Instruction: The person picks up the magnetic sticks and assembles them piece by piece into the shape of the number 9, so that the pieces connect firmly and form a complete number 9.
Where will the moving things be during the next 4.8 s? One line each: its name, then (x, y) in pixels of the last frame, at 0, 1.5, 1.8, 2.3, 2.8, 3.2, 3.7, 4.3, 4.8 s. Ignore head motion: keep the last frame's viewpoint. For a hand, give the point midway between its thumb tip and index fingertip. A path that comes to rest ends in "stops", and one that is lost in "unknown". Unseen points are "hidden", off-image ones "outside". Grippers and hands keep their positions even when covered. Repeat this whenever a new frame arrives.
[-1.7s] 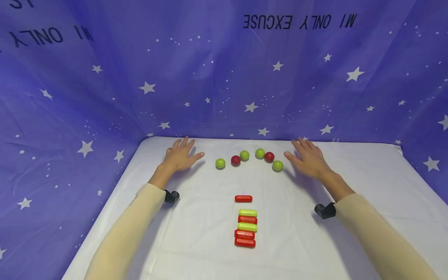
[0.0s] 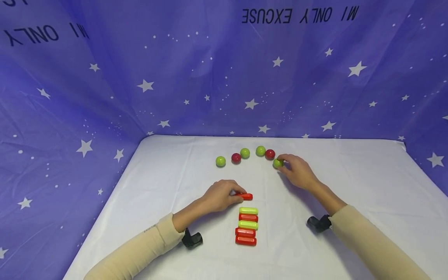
red magnetic stick: (244, 197) (245, 196) (245, 197) (245, 196) (245, 197) (245, 195) (250, 184) stops
green magnetic ball: (278, 164) (272, 169) (265, 182) stops
left hand: (244, 198) (244, 198) (244, 198) (244, 198) (243, 198) (243, 197) (248, 186) stops
right hand: (278, 164) (271, 170) (265, 183) stops

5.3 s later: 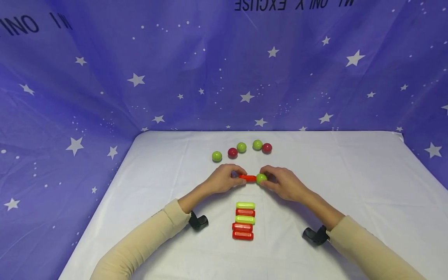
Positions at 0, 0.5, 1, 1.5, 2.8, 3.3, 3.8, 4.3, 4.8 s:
green magnetic ball: (217, 156) (217, 156) (217, 156) (216, 157) (225, 171) (233, 177) stops
left hand: (245, 180) (235, 168) (219, 152) (217, 155) (227, 172) (234, 179) stops

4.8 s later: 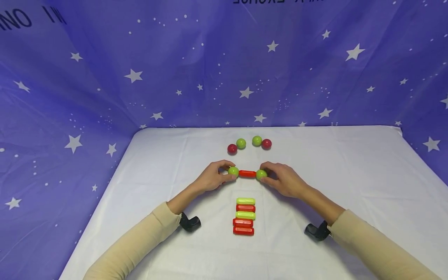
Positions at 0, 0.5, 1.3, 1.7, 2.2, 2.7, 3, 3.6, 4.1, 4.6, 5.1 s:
yellow-green magnetic stick: (246, 201) (246, 201) (247, 201) (242, 200) (229, 192) (230, 191) (230, 189) (230, 190) (232, 187) stops
left hand: (234, 173) (233, 173) (244, 198) (240, 196) (229, 192) (230, 190) (232, 188) (232, 187) (233, 184) stops

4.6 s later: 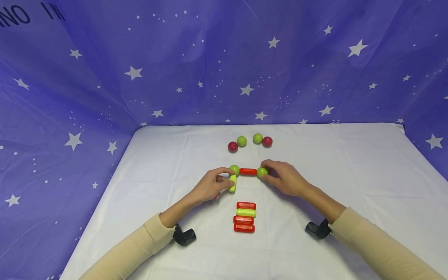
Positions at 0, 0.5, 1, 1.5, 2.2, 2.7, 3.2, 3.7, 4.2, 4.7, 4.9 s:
left hand: (234, 180) (234, 180) (233, 179) (233, 179) (228, 171) (226, 158) (229, 142) stops

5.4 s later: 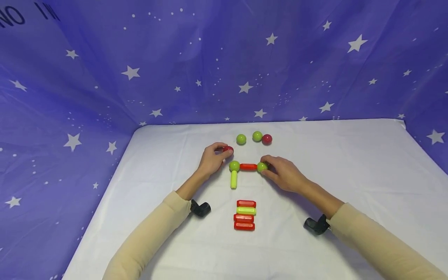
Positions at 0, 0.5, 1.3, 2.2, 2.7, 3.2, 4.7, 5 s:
dark red magnetic ball: (228, 151) (228, 158) (234, 183) (234, 193) stops
left hand: (229, 149) (231, 157) (236, 184) (237, 196) stops

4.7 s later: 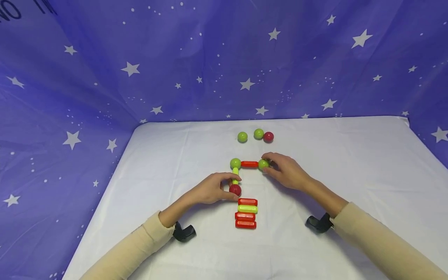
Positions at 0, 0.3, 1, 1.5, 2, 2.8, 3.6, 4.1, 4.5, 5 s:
red magnetic stick: (248, 201) (248, 201) (248, 201) (247, 202) (252, 201) (254, 194) (251, 192) stops
right hand: (262, 165) (264, 167) (251, 199) (249, 203) (254, 203) (254, 199) (251, 196) stops

